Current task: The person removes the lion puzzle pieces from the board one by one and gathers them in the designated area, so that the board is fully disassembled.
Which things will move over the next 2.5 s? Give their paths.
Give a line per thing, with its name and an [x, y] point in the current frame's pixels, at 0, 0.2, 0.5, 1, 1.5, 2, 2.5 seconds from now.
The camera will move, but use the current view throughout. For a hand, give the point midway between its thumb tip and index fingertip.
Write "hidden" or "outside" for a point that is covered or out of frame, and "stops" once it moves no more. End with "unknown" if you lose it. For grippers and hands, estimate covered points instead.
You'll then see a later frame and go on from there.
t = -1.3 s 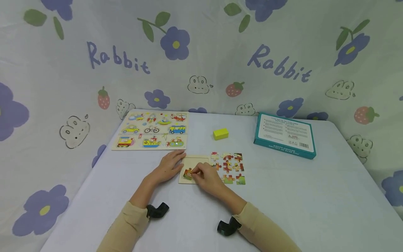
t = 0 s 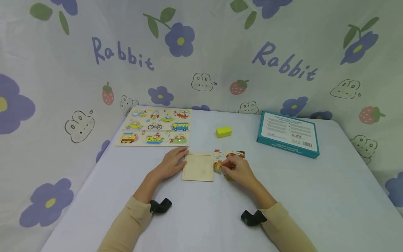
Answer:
right hand: [218, 169] [219, 170] [218, 172] [217, 175] [215, 178] stops

